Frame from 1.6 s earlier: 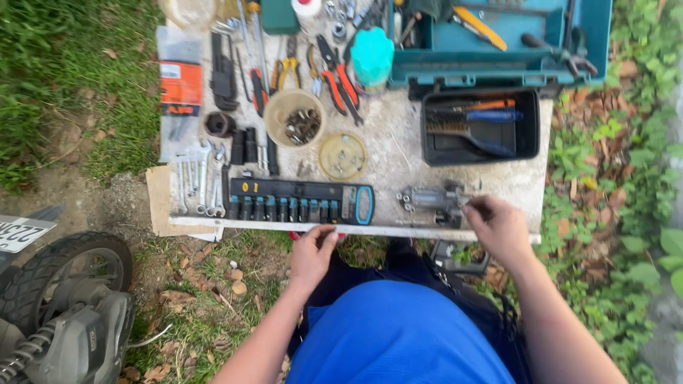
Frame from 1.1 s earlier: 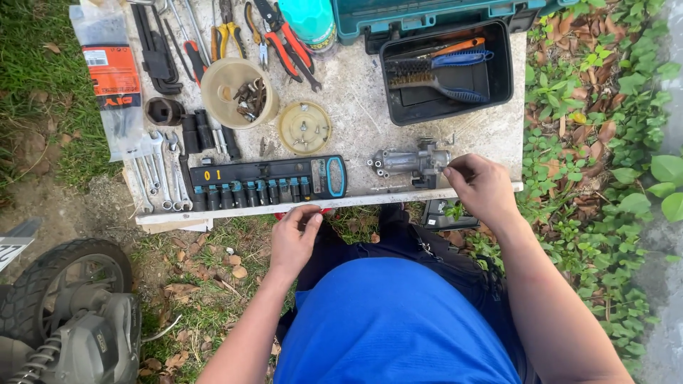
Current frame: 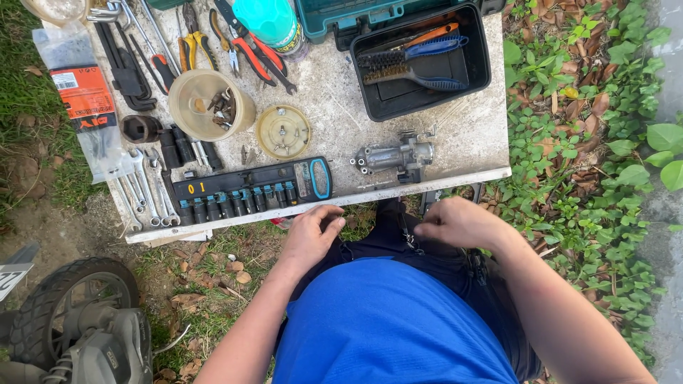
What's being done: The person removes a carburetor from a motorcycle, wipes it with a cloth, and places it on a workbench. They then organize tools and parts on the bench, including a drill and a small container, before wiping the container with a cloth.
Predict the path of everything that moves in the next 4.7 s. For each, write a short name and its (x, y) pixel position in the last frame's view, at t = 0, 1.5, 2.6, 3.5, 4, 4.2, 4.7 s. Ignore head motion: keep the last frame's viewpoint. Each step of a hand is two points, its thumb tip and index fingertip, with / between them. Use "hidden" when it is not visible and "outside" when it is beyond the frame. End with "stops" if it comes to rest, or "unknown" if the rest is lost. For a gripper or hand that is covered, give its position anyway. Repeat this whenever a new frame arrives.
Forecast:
dark cloth bundle: hidden hidden (239, 239) (281, 206) (288, 210) (290, 221) (314, 222)
red bag with blue handles: hidden (286, 211) (286, 211) (286, 211) (280, 204) (290, 197) (286, 201)
left hand: (341, 220)/(343, 212) (302, 231)/(305, 221) (252, 272)/(252, 263) (275, 266)/(280, 262) (271, 212)/(282, 222) (289, 220)/(295, 226) (296, 229)/(271, 205)
right hand: (418, 229)/(424, 233) (415, 177)/(426, 160) (334, 211)/(321, 200) (290, 210)/(290, 191) (311, 219)/(314, 209) (324, 229)/(329, 225) (342, 214)/(336, 209)

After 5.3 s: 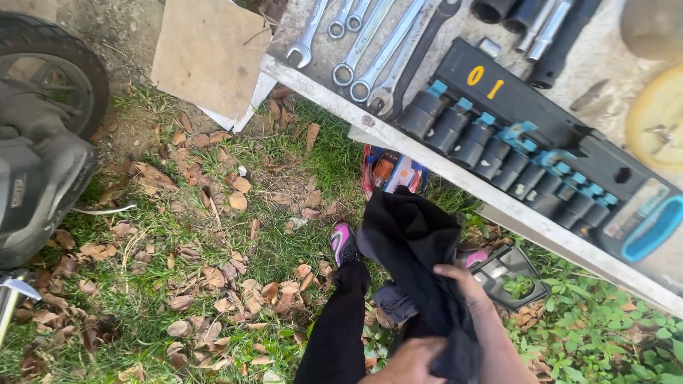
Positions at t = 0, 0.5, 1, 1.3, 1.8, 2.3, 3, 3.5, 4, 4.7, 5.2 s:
dark cloth bundle: (418, 267) (432, 285) (515, 349) (541, 366) outside outside hidden hidden hidden hidden hidden
red bag with blue handles: (393, 174) (393, 174) (393, 174) (393, 174) (393, 174) (393, 174) (393, 174) (393, 174) (393, 174) (406, 180) (406, 182)
white and blue box: (399, 174) (399, 174) (399, 174) (399, 174) (399, 174) (399, 174) (399, 174) (399, 174) (399, 174) (406, 187) (411, 196)
left hand: (453, 381)/(457, 349) (440, 312)/(417, 275) (429, 298)/(436, 282) (420, 297)/(431, 263) outside outside outside outside/(598, 360) (432, 279)/(418, 269) (406, 228)/(397, 219) (419, 235)/(399, 215)
right hand: (434, 269)/(425, 264) (442, 311)/(436, 296) outside/(587, 373) outside outside outside unknown

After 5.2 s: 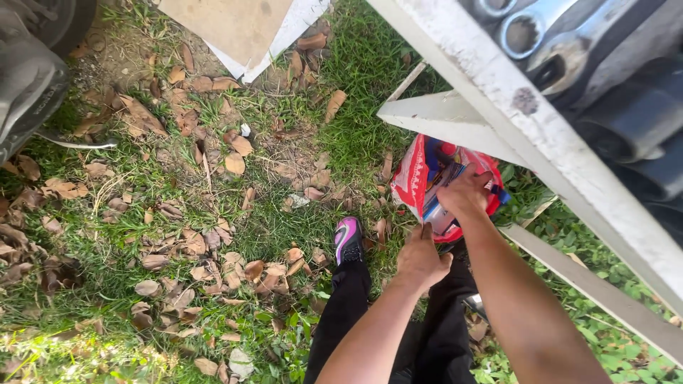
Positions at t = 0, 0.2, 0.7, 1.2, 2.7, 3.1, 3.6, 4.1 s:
white and blue box: (443, 203) (455, 211) (477, 199) (465, 234) (372, 143) (369, 150) stops
orange cordless impact wrench: hidden hidden hidden hidden hidden (452, 184) (547, 382) outside
left hand: (451, 256)/(428, 225) (455, 268)/(430, 233) (473, 246)/(464, 192) (449, 276)/(431, 240) (349, 162)/(353, 117) (302, 248)/(278, 226) outside/(309, 378) unknown
right hand: (438, 193)/(467, 174) (449, 212)/(491, 187) (464, 183)/(492, 181) (489, 185)/(490, 195) (434, 182)/(430, 176) (457, 224)/(475, 189) outside outside

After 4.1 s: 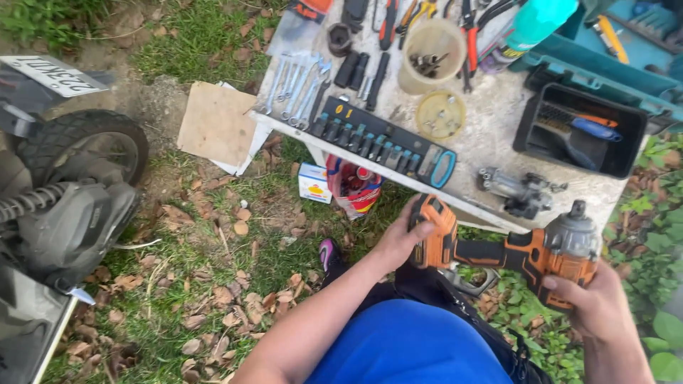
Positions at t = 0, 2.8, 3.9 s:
orange cordless impact wrench: (510, 252) (522, 100) (522, 100)
left hand: (429, 226)/(424, 198) (322, 246)/(320, 249) (484, 209)/(482, 200)
right hand: (545, 278)/(548, 264) (503, 123)/(534, 101) (576, 208)/(589, 192)

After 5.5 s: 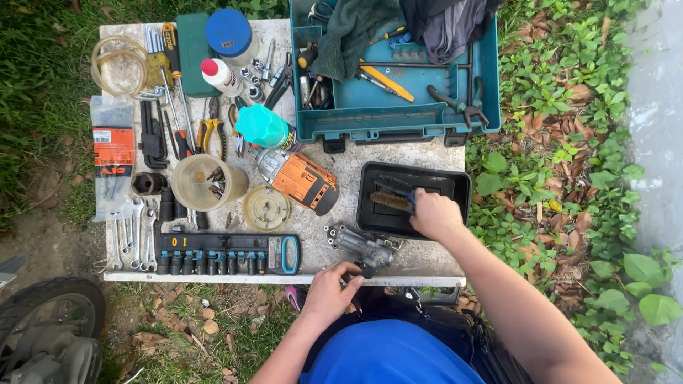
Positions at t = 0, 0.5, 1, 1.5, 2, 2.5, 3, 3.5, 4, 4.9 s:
grey metal carburetor: (363, 247) (379, 253) (367, 245) (365, 249) (368, 250) (333, 257) (330, 248) (319, 248) stops
bunch of wire brushes: (399, 196) (464, 172) (397, 155) stops
black plastic tray: (413, 202) (413, 202) (413, 202) (432, 197) (422, 199) (420, 237) (415, 232) (401, 235) stops
left hand: (362, 277)/(359, 272) (378, 246)/(368, 221) (388, 262)/(380, 229) (341, 272)/(339, 269) (368, 235)/(358, 249) (344, 245)/(321, 245) (337, 234)/(316, 233) (298, 306)/(290, 297) (229, 356)/(241, 346) outside
right hand: (418, 219)/(421, 205) (459, 192)/(458, 175) (411, 170)/(409, 144) (472, 205)/(496, 191) (463, 225)/(466, 222) (462, 254)/(464, 252) (459, 237)/(474, 232) (389, 177)/(399, 150) (365, 239)/(390, 234) outside

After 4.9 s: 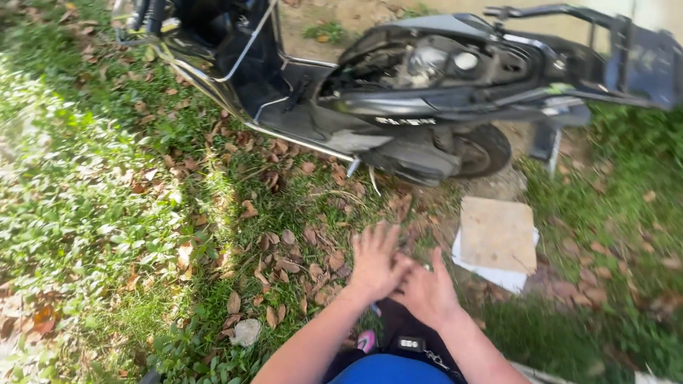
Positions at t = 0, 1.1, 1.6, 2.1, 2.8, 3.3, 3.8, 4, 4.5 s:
slim black hand tool: hidden (290, 84) (294, 93) hidden hidden outside outside outside outside
left hand: (414, 256)/(400, 223) (291, 96)/(290, 96) (288, 98)/(288, 99) (306, 136)/(306, 138) (383, 360)/(368, 366) outside outside outside outside

